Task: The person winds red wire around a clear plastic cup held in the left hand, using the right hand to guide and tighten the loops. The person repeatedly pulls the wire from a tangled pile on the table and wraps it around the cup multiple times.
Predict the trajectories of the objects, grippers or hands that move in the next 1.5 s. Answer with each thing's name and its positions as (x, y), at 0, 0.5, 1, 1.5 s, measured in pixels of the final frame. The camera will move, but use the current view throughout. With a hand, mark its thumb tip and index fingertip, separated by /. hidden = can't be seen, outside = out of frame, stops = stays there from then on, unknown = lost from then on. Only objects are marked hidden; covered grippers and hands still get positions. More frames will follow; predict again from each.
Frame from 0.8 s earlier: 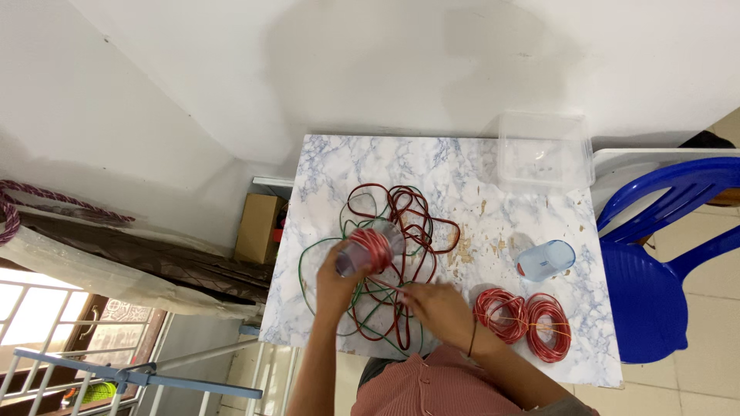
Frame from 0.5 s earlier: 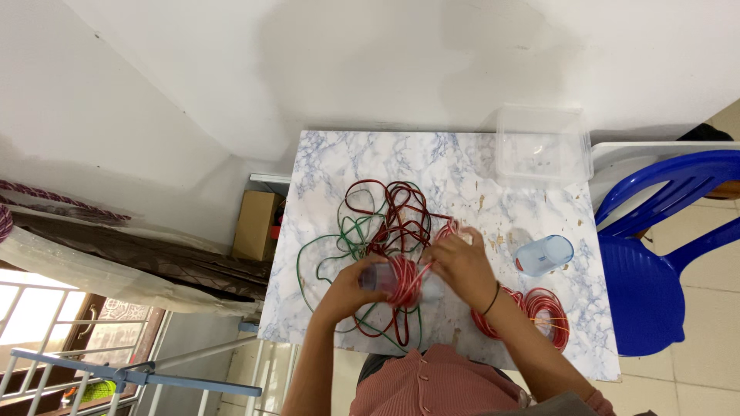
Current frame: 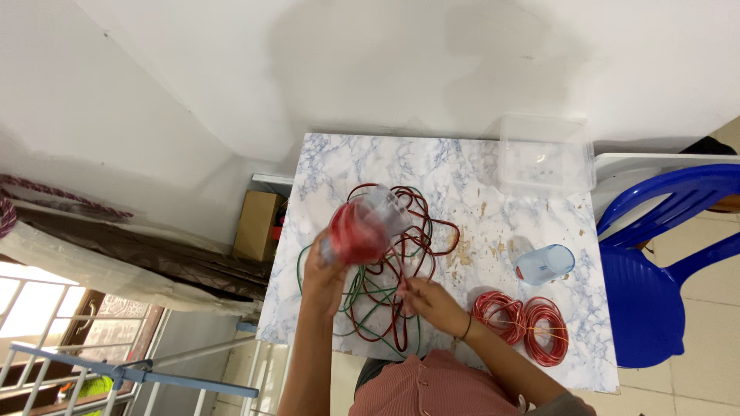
clear plastic cup: (365, 226) (409, 297) (371, 224) (398, 305)
light red wire: (360, 235) (409, 293) (369, 231) (412, 304)
left hand: (352, 256)/(340, 226) (384, 312)/(384, 274) (364, 258)/(346, 229) (386, 318)/(389, 279)
right hand: (402, 292)/(398, 291) (430, 275)/(425, 257) (398, 310)/(390, 285) (422, 261)/(411, 258)

